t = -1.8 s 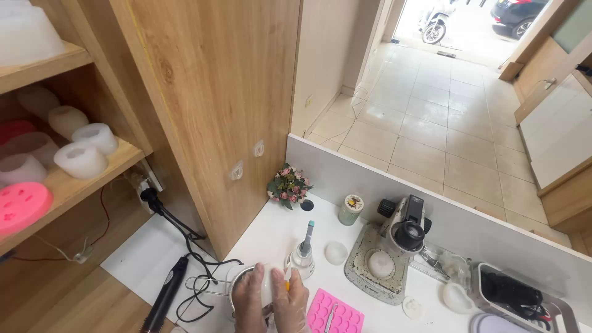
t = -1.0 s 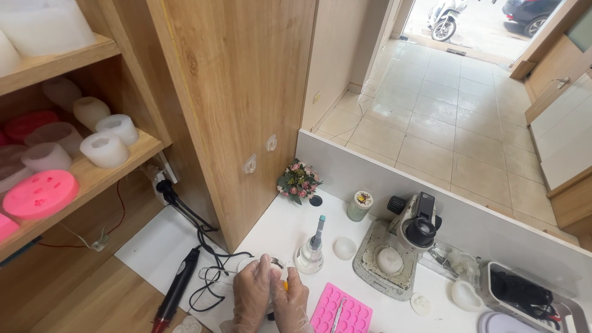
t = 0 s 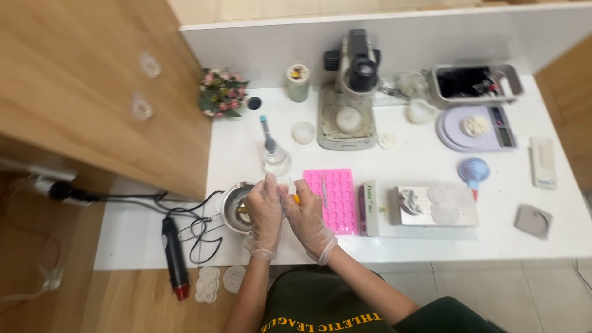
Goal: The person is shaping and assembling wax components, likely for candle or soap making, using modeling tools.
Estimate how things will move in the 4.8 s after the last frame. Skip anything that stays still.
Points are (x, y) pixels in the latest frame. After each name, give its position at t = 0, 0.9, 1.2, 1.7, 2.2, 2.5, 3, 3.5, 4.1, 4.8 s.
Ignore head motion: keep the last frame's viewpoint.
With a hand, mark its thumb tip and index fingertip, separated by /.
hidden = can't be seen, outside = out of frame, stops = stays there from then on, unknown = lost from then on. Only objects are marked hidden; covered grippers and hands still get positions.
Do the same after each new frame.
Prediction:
yellow-handled modeling tool: (296, 199) (367, 194) (359, 195) (334, 202) (284, 217) (261, 236) (237, 251) (246, 235) (265, 222) (266, 226)
white petal mold half with veined wax: (282, 191) (355, 180) (346, 182) (317, 194) (265, 213) (243, 231) (217, 249) (228, 232) (247, 217) (249, 218)
white petal mold half: (281, 189) (354, 178) (345, 180) (316, 192) (263, 211) (241, 230) (215, 248) (226, 231) (245, 216) (248, 217)
left hand: (270, 174)/(285, 190) (347, 161)/(352, 181) (335, 162)/(344, 184) (302, 175)/(310, 197) (244, 203)/(262, 219) (217, 228)/(240, 239) (193, 248)/(219, 249) (202, 228)/(226, 234) (222, 209)/(243, 220) (227, 210)/(245, 220)
right hand: (278, 191)/(290, 195) (354, 179)/(358, 182) (345, 181)/(350, 182) (317, 191)/(322, 195) (264, 211)/(277, 217) (239, 234)/(255, 236) (213, 252)/(225, 248) (224, 234)/(234, 233) (245, 217)/(262, 221) (243, 221)/(254, 223)

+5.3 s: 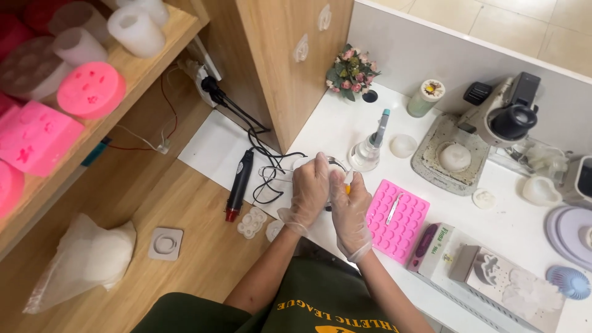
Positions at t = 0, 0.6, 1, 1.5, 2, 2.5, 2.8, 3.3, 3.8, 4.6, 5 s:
yellow-handled modeling tool: (348, 189) (376, 192) (361, 184) (343, 181) (357, 190) (357, 187) (367, 185) (385, 181) (445, 187) (581, 268) outside
white petal mold half with veined wax: (333, 176) (359, 187) (344, 185) (325, 185) (344, 173) (345, 171) (345, 171) (362, 164) (409, 167) (572, 228) outside
white petal mold half: (332, 173) (350, 182) (337, 180) (315, 181) (328, 169) (332, 167) (334, 168) (337, 171) (355, 173) (423, 187) (419, 212)
left hand: (322, 153)/(326, 176) (349, 161)/(348, 180) (332, 164)/(336, 184) (311, 166)/(321, 188) (321, 150)/(334, 170) (328, 146)/(339, 168) (327, 139)/(339, 167) (337, 147)/(368, 147) (361, 138)/(407, 137) (465, 150)/(517, 175) (449, 196)/(439, 205)
right hand: (334, 172)/(338, 182) (365, 178)/(367, 192) (348, 173)/(354, 190) (328, 173)/(333, 183) (341, 177)/(336, 178) (342, 175)/(340, 182) (357, 165)/(344, 179) (367, 173)/(365, 164) (430, 172)/(418, 177) outside/(585, 237) outside

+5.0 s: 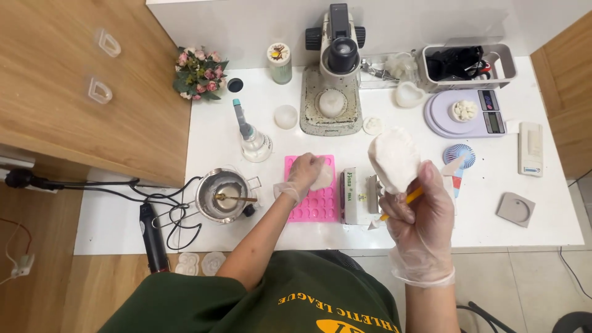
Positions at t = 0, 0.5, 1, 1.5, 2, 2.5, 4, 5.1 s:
yellow-handled modeling tool: (413, 195) (383, 165) (285, 178) (249, 191) (258, 210) (336, 241) (367, 283) outside
white petal mold half with veined wax: (395, 159) (348, 137) (250, 161) (216, 176) (229, 198) (321, 227) (358, 249) outside
white petal mold half: (322, 175) hidden hidden hidden (292, 162) stops
left hand: (323, 156)/(323, 167) (318, 152)/(333, 146) (246, 188)/(249, 174) (207, 197)/(207, 197) (189, 185)/(236, 176) (307, 189)/(337, 218) (317, 243)/(354, 230) outside
right hand: (430, 165)/(405, 162) (374, 145)/(352, 156) (266, 166)/(255, 171) (230, 180)/(225, 185) (240, 204)/(247, 197) (341, 221)/(323, 211) unknown

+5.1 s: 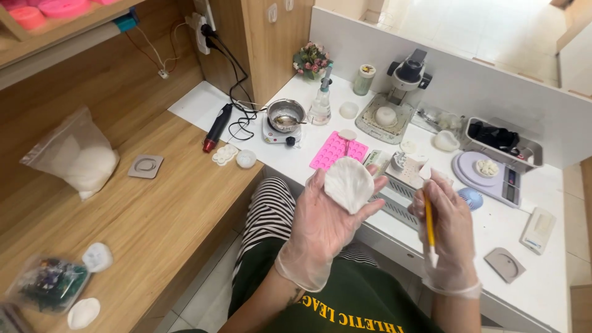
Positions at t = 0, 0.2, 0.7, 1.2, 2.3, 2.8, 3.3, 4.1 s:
yellow-handled modeling tool: (429, 220) (441, 230) (483, 183) (424, 210) (431, 205) (429, 204) (428, 203) (416, 200)
white petal mold half with veined wax: (349, 184) (357, 182) (346, 183) (341, 176) (344, 175) (344, 175) (343, 174) (340, 170)
left hand: (318, 166)/(359, 160) (325, 164)/(364, 153) (314, 158)/(353, 150) (308, 155)/(343, 139) (315, 153)/(354, 144) (316, 152)/(355, 144) (315, 153)/(352, 143) (312, 150)/(346, 141)
right hand: (433, 183)/(426, 176) (440, 187)/(448, 164) (455, 196)/(441, 173) (393, 200)/(390, 191) (392, 195)/(395, 197) (392, 196)/(394, 195) (387, 198)/(390, 196) (382, 197)/(382, 195)

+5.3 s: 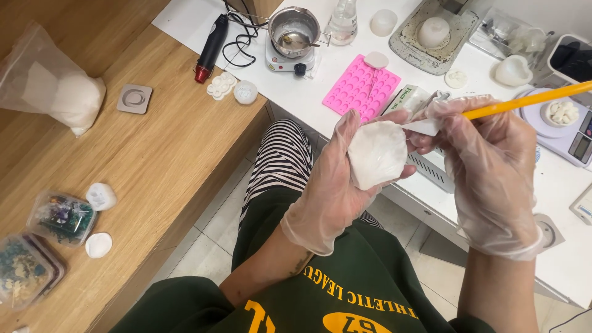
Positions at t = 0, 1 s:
yellow-handled modeling tool: (518, 103) outside
white petal mold half with veined wax: (377, 154) (399, 157)
left hand: (348, 111)/(395, 109) (362, 102)/(434, 122)
right hand: (455, 117)/(440, 115) (556, 149)/(542, 155)

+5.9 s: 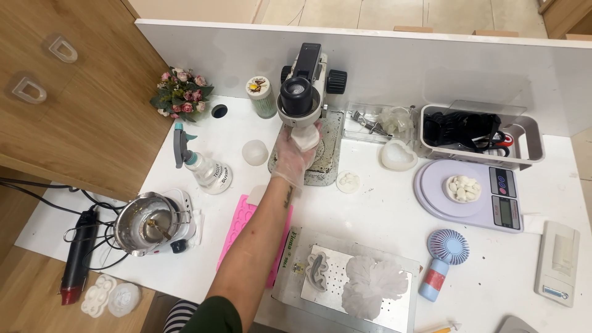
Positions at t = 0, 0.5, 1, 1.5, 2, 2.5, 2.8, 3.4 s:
yellow-handled modeling tool: (438, 329) outside outside outside outside outside outside outside
white petal mold half with veined wax: (305, 138) (302, 154) outside outside outside outside outside outside
left hand: (286, 128)/(303, 117) (285, 147)/(308, 138) (213, 326)/(260, 320) outside outside outside outside outside

